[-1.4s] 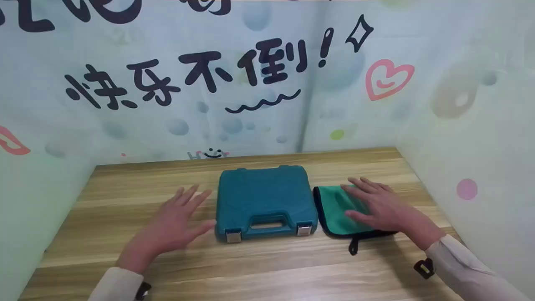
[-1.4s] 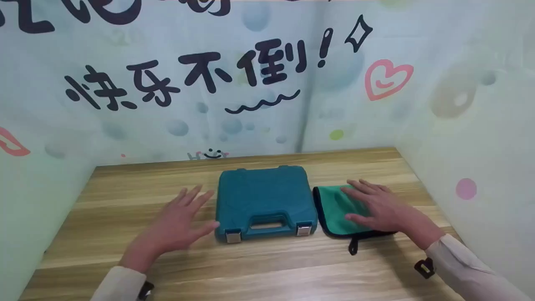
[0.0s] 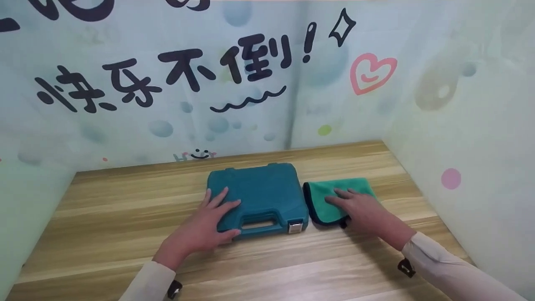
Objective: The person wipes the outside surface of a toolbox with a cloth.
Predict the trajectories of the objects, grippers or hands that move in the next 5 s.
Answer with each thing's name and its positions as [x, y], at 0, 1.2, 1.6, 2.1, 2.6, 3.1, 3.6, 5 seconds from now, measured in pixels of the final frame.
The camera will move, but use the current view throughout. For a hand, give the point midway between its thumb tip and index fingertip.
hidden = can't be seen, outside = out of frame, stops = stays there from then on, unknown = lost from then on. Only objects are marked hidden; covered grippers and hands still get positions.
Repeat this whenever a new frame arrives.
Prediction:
teal plastic toolbox: [257, 199] [257, 199] [257, 199] [257, 199] [264, 197] [273, 194] [280, 192] [280, 192]
green cloth with black trim: [340, 201] [340, 201] [340, 197] [340, 197] [339, 193] [343, 175] [326, 161] [299, 169]
right hand: [334, 203] [341, 195] [342, 195] [342, 196] [344, 188] [351, 166] [334, 154] [301, 164]

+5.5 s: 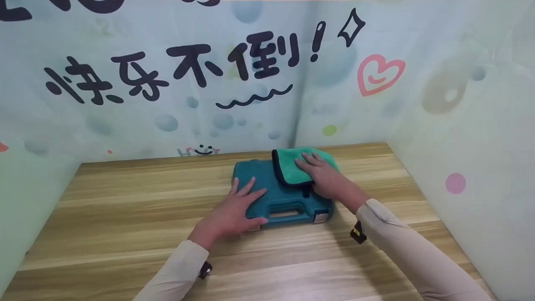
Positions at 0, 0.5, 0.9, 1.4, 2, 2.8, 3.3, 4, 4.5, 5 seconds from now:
green cloth with black trim: [304, 168] [303, 167] [304, 168] [306, 173] [307, 181] [308, 200] [307, 205] [296, 182] [287, 170] [285, 168]
right hand: [304, 164] [304, 163] [305, 165] [307, 170] [309, 181] [311, 203] [315, 206] [296, 183] [284, 169] [281, 167]

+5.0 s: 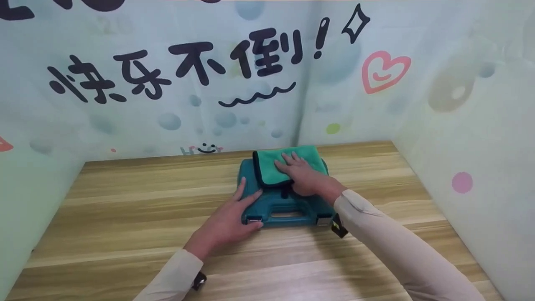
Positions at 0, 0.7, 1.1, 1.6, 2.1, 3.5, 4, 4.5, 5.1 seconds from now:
green cloth with black trim: [288, 166] [284, 169] [274, 174] [271, 170] [269, 169] [271, 207] [280, 214] [285, 217] [289, 216]
left hand: [261, 200] [249, 197] stops
right hand: [284, 165] [280, 170] [271, 175] [265, 169] [260, 168] [272, 212] [282, 220] [292, 220] [297, 219]

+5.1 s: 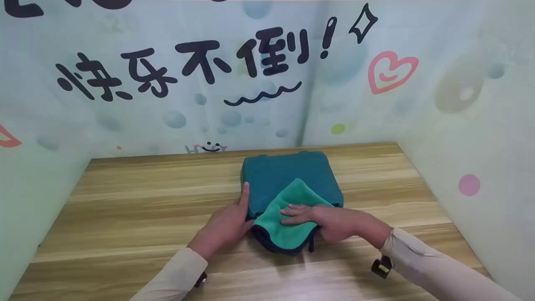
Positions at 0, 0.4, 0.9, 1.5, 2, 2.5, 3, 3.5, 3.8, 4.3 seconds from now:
green cloth with black trim: [293, 216] [293, 215] [296, 217] [311, 212] [321, 192] [332, 168] [328, 164] [340, 148] [333, 151] [322, 158]
left hand: [250, 196] [263, 193] [268, 195] [270, 197] [270, 197] [272, 195] [286, 179] stops
right hand: [301, 219] [300, 220] [301, 221] [319, 209] [332, 185] [337, 175] [335, 170] [344, 153] [343, 151] [334, 161]

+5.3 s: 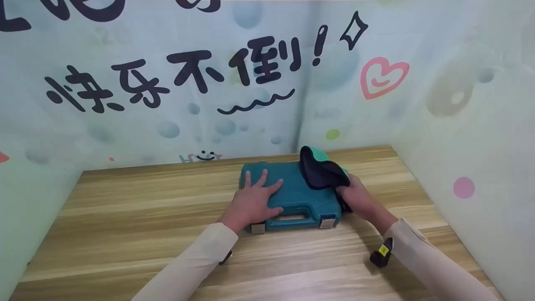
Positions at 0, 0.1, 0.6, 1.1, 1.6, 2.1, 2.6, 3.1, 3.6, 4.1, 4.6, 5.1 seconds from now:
green cloth with black trim: [324, 173] [326, 174] [333, 189] [333, 189] [332, 178] [326, 165] [321, 163] [322, 166] [326, 176] [330, 188] [331, 190] [329, 182]
right hand: [332, 177] [334, 180] [341, 196] [341, 200] [336, 184] [328, 169] [323, 165] [324, 169] [330, 179] [334, 192] [335, 192] [331, 185]

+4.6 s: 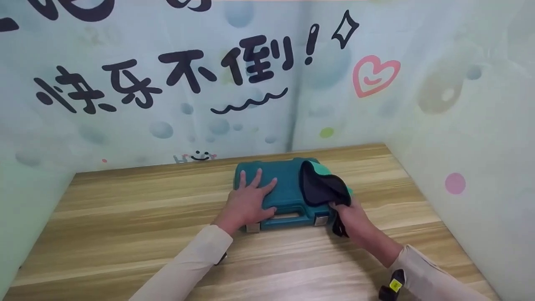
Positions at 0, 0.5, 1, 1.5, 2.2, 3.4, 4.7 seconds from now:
green cloth with black trim: [325, 188] [323, 180] [319, 172] [317, 168] [311, 164] [302, 162] [302, 161]
right hand: [329, 190] [325, 183] [322, 175] [319, 169] [320, 157] [314, 154] [313, 155]

